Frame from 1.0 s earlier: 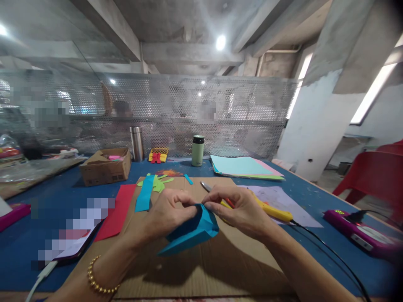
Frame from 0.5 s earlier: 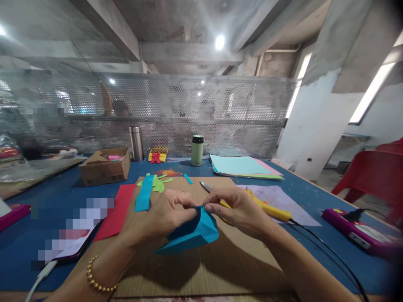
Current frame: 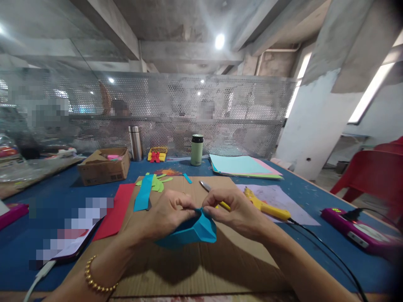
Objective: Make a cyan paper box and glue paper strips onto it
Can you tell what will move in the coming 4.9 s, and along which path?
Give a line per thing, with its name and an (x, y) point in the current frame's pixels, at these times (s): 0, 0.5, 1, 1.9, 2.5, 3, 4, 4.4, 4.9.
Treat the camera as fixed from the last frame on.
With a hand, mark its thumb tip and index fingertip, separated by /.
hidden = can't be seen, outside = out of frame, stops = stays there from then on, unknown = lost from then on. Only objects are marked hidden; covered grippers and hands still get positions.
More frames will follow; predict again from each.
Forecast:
cyan paper box: (190, 230) (190, 231) (190, 232) (189, 234) (188, 230) (182, 231) (185, 218) (188, 218) (193, 205)
left hand: (195, 213)/(194, 223) (196, 213)/(192, 225) (197, 213)/(191, 225) (197, 215)/(195, 226) (199, 209)/(199, 217) (196, 206)/(196, 211) (195, 199)/(198, 204) (198, 201)/(198, 207) (194, 197)/(201, 195)
right hand: (204, 209)/(206, 216) (208, 211)/(208, 216) (206, 212)/(209, 217) (209, 215)/(213, 222) (209, 209)/(207, 215) (209, 197)/(215, 208) (198, 223)/(199, 217) (200, 218)/(199, 213) (201, 209)/(199, 201)

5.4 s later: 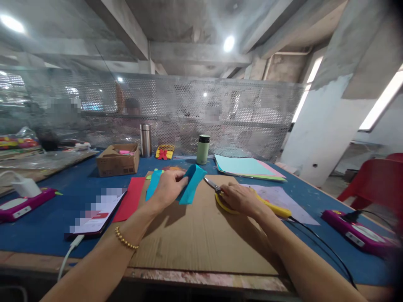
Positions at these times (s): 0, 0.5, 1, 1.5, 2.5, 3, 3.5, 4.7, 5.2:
cyan paper box: (191, 183) (198, 186) (204, 188) (199, 186) (204, 182) (188, 186) stops
long cyan paper strip: (153, 185) (153, 185) (153, 185) (153, 185) (153, 185) hidden hidden (196, 239) (196, 239)
left hand: (191, 177)/(193, 185) (194, 183)/(197, 183) (199, 177)/(190, 165) (203, 188)/(194, 168) (201, 187)/(195, 170) (180, 179)/(174, 175) (163, 182)/(159, 176) (171, 231)/(179, 231) (169, 242)/(171, 245)
right hand: (223, 193)/(225, 196) (197, 195)/(198, 192) (213, 194)/(210, 188) (203, 192)/(203, 189) (204, 190)/(206, 186) (219, 180)/(219, 181) (189, 222)/(184, 230) (221, 244)/(214, 239) (222, 256)/(225, 259)

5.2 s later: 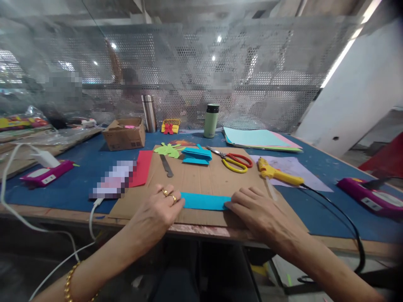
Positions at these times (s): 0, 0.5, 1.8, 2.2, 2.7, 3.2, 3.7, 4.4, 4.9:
left hand: (180, 204)/(181, 206) (179, 196)/(179, 204) (179, 194)/(173, 199) (172, 195)/(170, 199) (169, 194)/(180, 185) (184, 217)/(203, 199) (179, 213)/(200, 202) (174, 210)/(188, 199) (167, 203)/(172, 200)
right hand: (229, 216)/(233, 218) (227, 202)/(232, 211) (235, 199)/(236, 203) (238, 199)/(236, 202) (234, 201)/(226, 201) (223, 223)/(224, 217) (228, 240)/(242, 214) (212, 246)/(219, 209) (227, 215)/(229, 216)

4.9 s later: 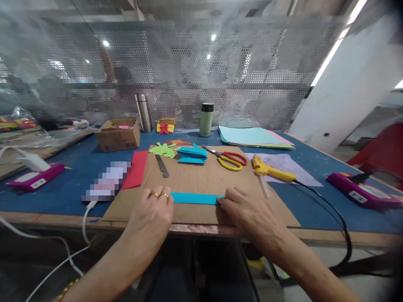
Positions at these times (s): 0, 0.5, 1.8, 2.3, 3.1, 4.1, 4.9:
long cyan paper strip: (194, 199) (197, 198) (198, 196) (208, 196) (210, 197) (201, 195) (205, 194)
left hand: (163, 203)/(168, 200) (179, 198)/(178, 203) (173, 189)/(177, 194) (182, 197)/(204, 191) (183, 197)/(206, 193) (204, 231)/(200, 193) (202, 206)/(188, 190)
right hand: (223, 212)/(225, 214) (221, 206)/(223, 209) (222, 192)/(221, 197) (237, 190)/(229, 192) (223, 220)/(233, 199) (195, 231)/(196, 196) (231, 195)/(225, 199)

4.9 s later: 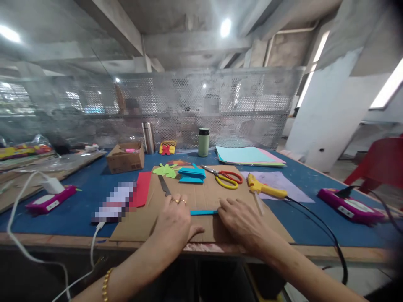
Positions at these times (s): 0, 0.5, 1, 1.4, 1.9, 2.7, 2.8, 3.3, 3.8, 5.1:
long cyan paper strip: (203, 212) (206, 163) (205, 181) (221, 172) (212, 179) (206, 193) (206, 196) (201, 202) stops
yellow hot glue gun: (265, 189) (265, 189) (265, 189) (265, 189) (265, 189) (258, 186) (258, 185) (243, 195) (236, 195) (240, 190)
left hand: (202, 224)/(188, 208) (204, 167)/(206, 171) (209, 179)/(211, 184) (215, 184)/(214, 193) (212, 184)/(211, 175) (198, 194)/(201, 195) (196, 197)/(199, 197) (196, 201)/(196, 201) stops
right hand: (227, 213)/(223, 217) (221, 144)/(222, 154) (213, 157)/(218, 168) (241, 144)/(243, 154) (220, 159)/(223, 170) (264, 193)/(267, 193) (264, 191)/(266, 192) (245, 201)/(248, 211) (241, 202)/(246, 213) (242, 193)/(247, 205)

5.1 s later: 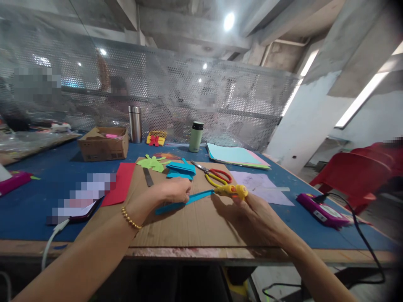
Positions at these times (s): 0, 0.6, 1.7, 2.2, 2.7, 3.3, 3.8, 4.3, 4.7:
long cyan paper strip: (190, 200) (190, 200) (186, 201) (183, 202) (181, 202) (184, 199) (182, 202) stops
yellow hot glue gun: (233, 191) (234, 191) hidden hidden hidden (181, 209) (187, 207) (180, 211) (193, 208)
left hand: (183, 201)/(183, 200) (183, 200)/(183, 199) (177, 203)/(179, 201) (162, 209)/(163, 207) (154, 212)/(155, 209) stops

